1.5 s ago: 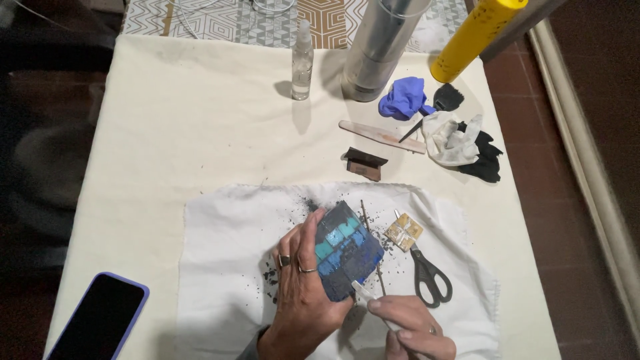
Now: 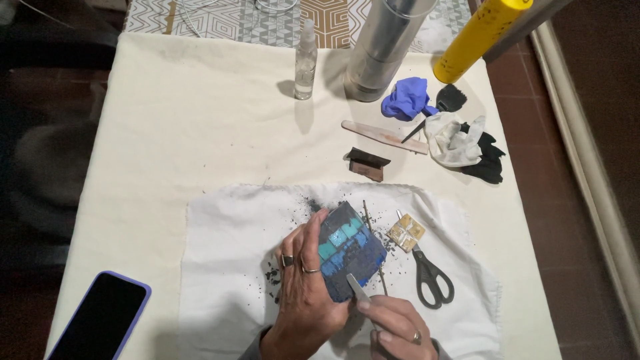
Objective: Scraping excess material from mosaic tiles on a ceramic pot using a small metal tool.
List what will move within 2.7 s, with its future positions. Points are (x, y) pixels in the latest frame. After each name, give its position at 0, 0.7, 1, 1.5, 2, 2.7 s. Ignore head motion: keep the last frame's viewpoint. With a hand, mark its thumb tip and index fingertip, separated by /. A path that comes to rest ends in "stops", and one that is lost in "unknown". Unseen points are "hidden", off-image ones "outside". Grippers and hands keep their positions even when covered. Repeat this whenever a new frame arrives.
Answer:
blue mosaic ceramic pot: (346, 251) (347, 251) (346, 252) (346, 253) (341, 257) (330, 224)
small metal scraping tool: (366, 300) (375, 275) (367, 275) (357, 285) (437, 268) (457, 263)
left hand: (358, 279)/(317, 216) (372, 289)/(319, 216) (367, 289)/(319, 217) (352, 285)/(317, 217) (344, 292)/(298, 226) (329, 271)/(400, 229)
right hand: (370, 332)/(380, 330) (378, 317)/(383, 308) (375, 311)/(376, 303) (362, 329)/(366, 317) (434, 275)/(445, 272) (453, 271)/(468, 268)

